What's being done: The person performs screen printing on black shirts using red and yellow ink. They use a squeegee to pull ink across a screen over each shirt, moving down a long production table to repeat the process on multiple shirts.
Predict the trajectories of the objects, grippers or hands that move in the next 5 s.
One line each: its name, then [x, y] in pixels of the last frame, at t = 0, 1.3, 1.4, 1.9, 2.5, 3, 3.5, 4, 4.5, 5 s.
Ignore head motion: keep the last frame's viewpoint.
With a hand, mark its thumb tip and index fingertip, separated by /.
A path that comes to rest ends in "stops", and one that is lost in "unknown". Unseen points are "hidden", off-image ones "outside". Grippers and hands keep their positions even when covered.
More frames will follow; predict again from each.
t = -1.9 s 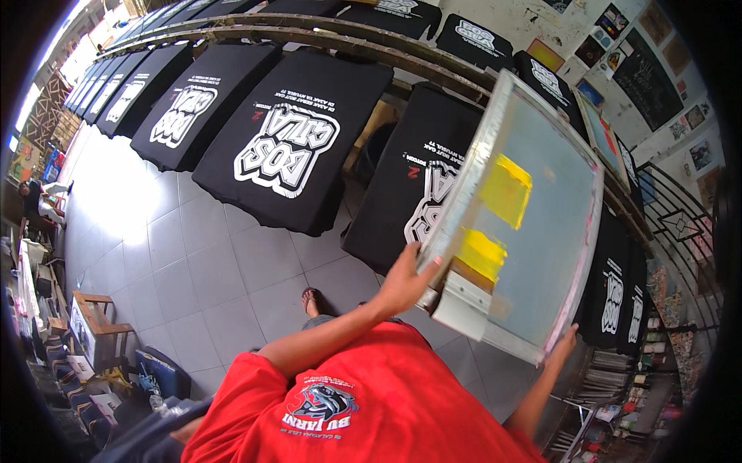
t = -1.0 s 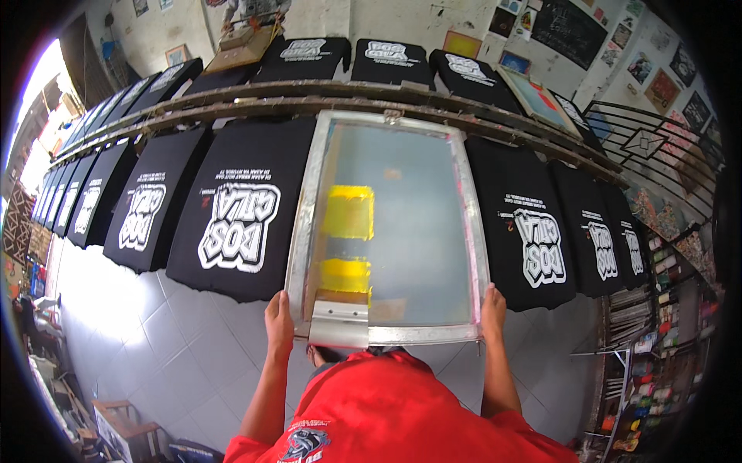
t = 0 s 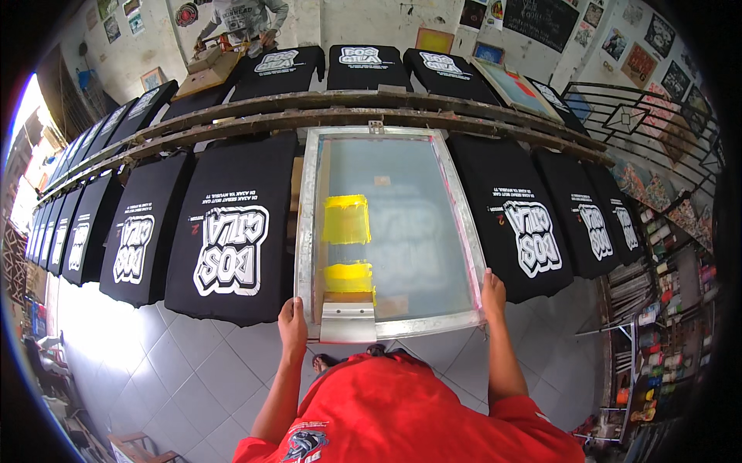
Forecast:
metal-handled squeegee: [348, 319] [356, 319] [357, 319] [359, 260] [362, 221] [350, 210] [353, 204] [356, 235] [352, 251] [356, 320]
left hand: [295, 298]/[301, 300] [310, 300]/[307, 300] [312, 301]/[306, 300] [312, 299]/[310, 305] [314, 302]/[312, 308] [313, 306]/[312, 311] [314, 306]/[311, 310] [314, 308]/[311, 314] [314, 300]/[311, 305] [310, 298]/[311, 302]
right hand: [489, 270]/[484, 277] [361, 346]/[358, 319] [365, 340]/[358, 316] [363, 274]/[362, 263] [367, 231]/[364, 221] [359, 213]/[357, 209] [363, 212]/[358, 205] [365, 239]/[359, 231] [365, 257]/[360, 249] [351, 345]/[356, 319]

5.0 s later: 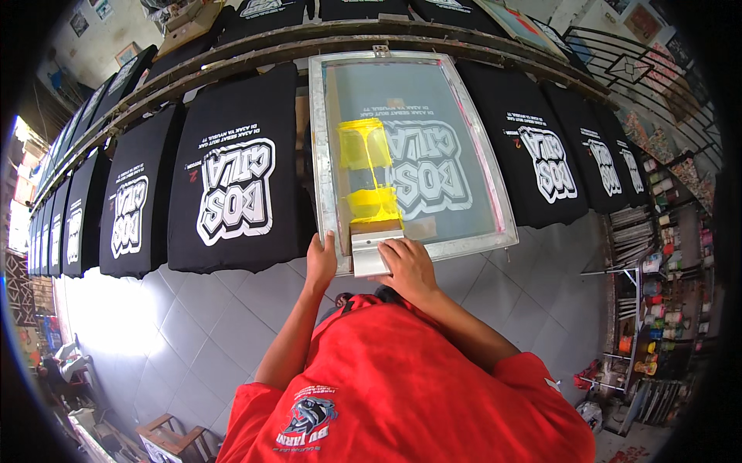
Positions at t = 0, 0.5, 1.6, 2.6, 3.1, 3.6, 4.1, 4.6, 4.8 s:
aluminium-framed printing screen: [402, 150] [401, 150] [256, 176] [218, 182] [219, 178] [229, 176] [226, 177] [210, 180] [214, 178]
metal-handled squeegee: [378, 251] [373, 253] [207, 307] [197, 271] [214, 267] [220, 270] [203, 273] [203, 229] [208, 248]
left hand: [328, 231]/[328, 237] [323, 235]/[324, 240] [165, 298]/[172, 296] [159, 257]/[167, 259] [167, 253]/[174, 256] [174, 253]/[181, 255] [175, 252]/[181, 253] [177, 250]/[182, 256] [180, 251]/[186, 257]
right hand: [378, 277]/[383, 247] [442, 235]/[458, 208] [364, 235]/[371, 244] [316, 245]/[324, 257] [336, 236]/[343, 249] [339, 235]/[349, 241] [197, 297]/[189, 271] [193, 239]/[189, 232] [198, 253]/[191, 246]

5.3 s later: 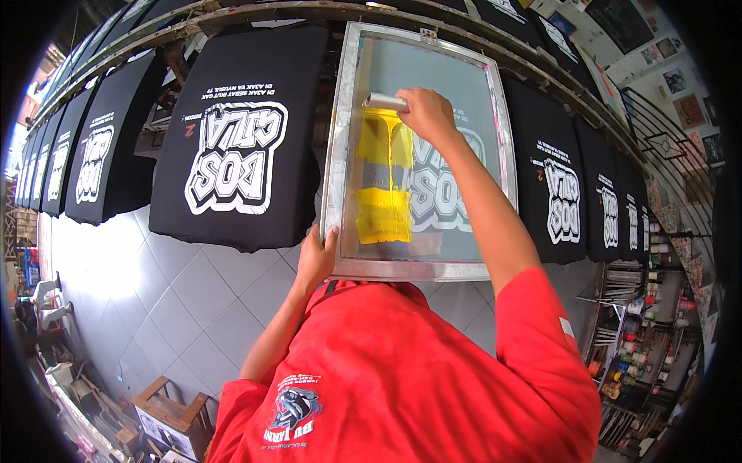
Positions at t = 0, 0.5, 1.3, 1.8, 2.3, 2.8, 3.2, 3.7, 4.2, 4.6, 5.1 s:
aluminium-framed printing screen: [422, 147] [418, 142] [420, 143] [424, 150] [425, 154] [397, 148] [246, 146] [219, 142] [218, 140] [222, 139] [216, 139]
metal-handled squeegee: [390, 104] [386, 160] [388, 108] [382, 247] [378, 254] [344, 255] [197, 245] [182, 232] [191, 232] [195, 235] [190, 240]
left hand: [334, 227]/[324, 233] [334, 231]/[325, 240] [335, 229]/[324, 238] [334, 223]/[326, 230] [327, 225]/[324, 231] [282, 227]/[282, 234] [152, 221]/[161, 223] [143, 210]/[152, 215] [146, 211]/[152, 219] [150, 212]/[157, 217] [156, 214]/[162, 219]
right hand: [405, 113]/[404, 108] [403, 166]/[396, 154] [404, 121]/[401, 112] [395, 261]/[392, 241] [507, 243]/[526, 240] [516, 249]/[505, 259] [372, 240]/[369, 250] [330, 232]/[331, 241] [338, 233]/[342, 242] [344, 234]/[347, 243] [285, 235]/[307, 224]

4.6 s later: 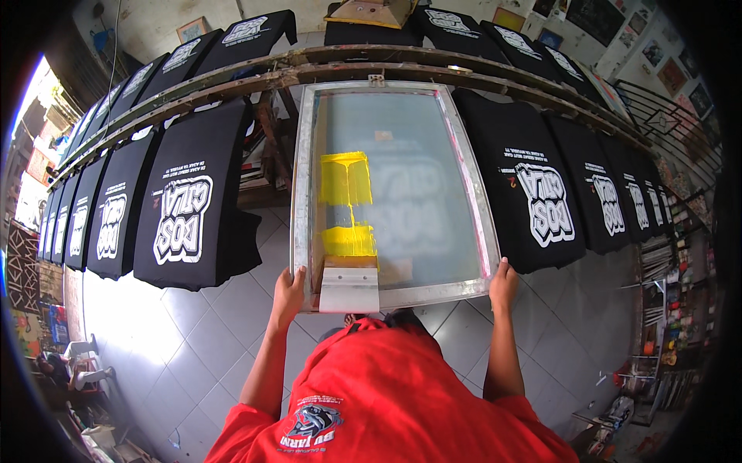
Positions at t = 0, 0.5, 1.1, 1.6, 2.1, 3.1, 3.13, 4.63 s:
aluminium-framed printing screen: [390, 190] [386, 189] [383, 187] [380, 183] [380, 182] [379, 185] [379, 185] [254, 208]
metal-handled squeegee: [350, 287] [347, 292] [358, 267] [350, 154] [350, 165] [354, 208] [355, 220] [240, 307]
left hand: [301, 266]/[302, 273] [302, 269]/[301, 275] [313, 265]/[310, 276] [314, 269]/[309, 279] [314, 271]/[309, 284] [313, 266]/[310, 274] [313, 267]/[310, 274] [185, 283]/[193, 283]
right hand: [504, 257]/[498, 267] [475, 264]/[488, 253] [365, 278]/[359, 261] [355, 159]/[354, 155] [361, 170]/[355, 164] [362, 215]/[357, 207] [365, 232]/[359, 222] [392, 281]/[394, 288]

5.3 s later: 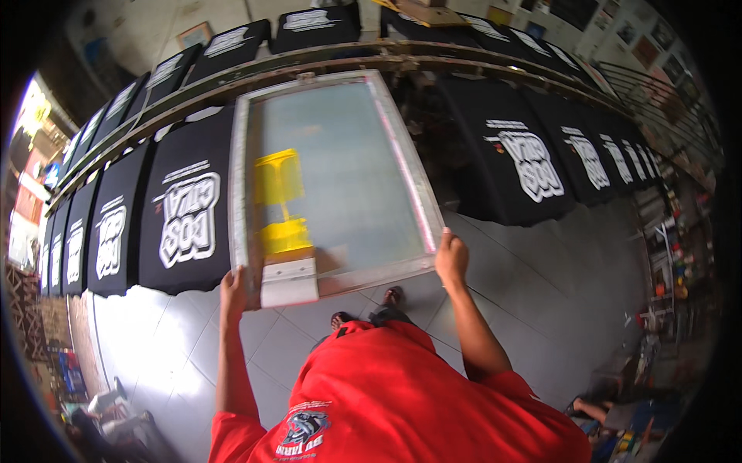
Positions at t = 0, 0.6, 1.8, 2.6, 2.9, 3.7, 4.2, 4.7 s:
aluminium-framed printing screen: [328, 183] [330, 175] [326, 172] [315, 170] stops
metal-handled squeegee: [289, 280] [306, 263] [313, 263] [313, 234] [294, 143] [297, 153] [300, 162] [307, 238]
left hand: [239, 267]/[246, 272] [253, 250]/[257, 260] [267, 254]/[268, 263] [269, 254]/[268, 267] [270, 257]/[268, 270] [270, 256]/[268, 271] [271, 259]/[268, 272] [271, 253]/[271, 266]
right hand: [446, 228]/[442, 244] [453, 220]/[450, 237] [314, 274]/[302, 256] [306, 230]/[302, 223] [292, 145]/[288, 139] [295, 157]/[295, 154] [297, 166]/[292, 156] [299, 244]/[297, 233]

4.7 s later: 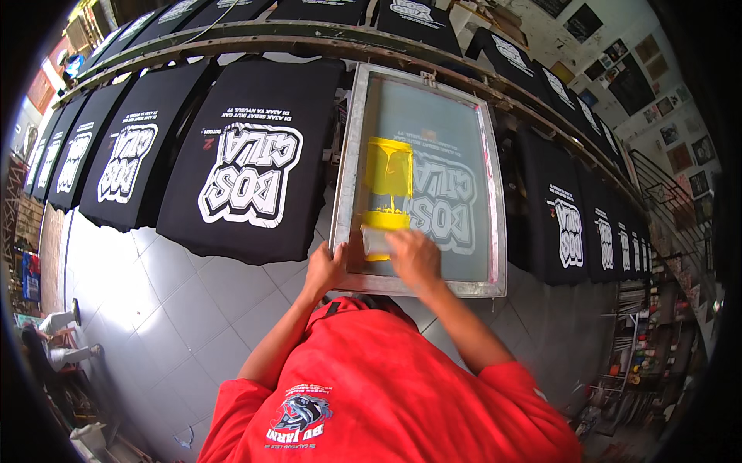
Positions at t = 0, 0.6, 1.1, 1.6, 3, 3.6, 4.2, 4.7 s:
aluminium-framed printing screen: [422, 177] [424, 180] [411, 178] [256, 159] [243, 154] [251, 157] [236, 151] [236, 147]
metal-handled squeegee: [384, 240] [378, 270] [358, 273] [192, 244] [203, 242] [184, 236] [197, 223] [229, 113]
left hand: [344, 244]/[333, 255] [336, 243]/[330, 251] [307, 241]/[305, 251] [157, 215]/[163, 223] [163, 215]/[166, 225] [167, 217]/[171, 223] stops
right hand: [392, 249]/[393, 237] [500, 262]/[512, 259] [508, 267]/[499, 277] [354, 252]/[363, 260] [346, 241]/[350, 257] [176, 272]/[184, 233] [186, 227]/[186, 215] [224, 118]/[226, 110]

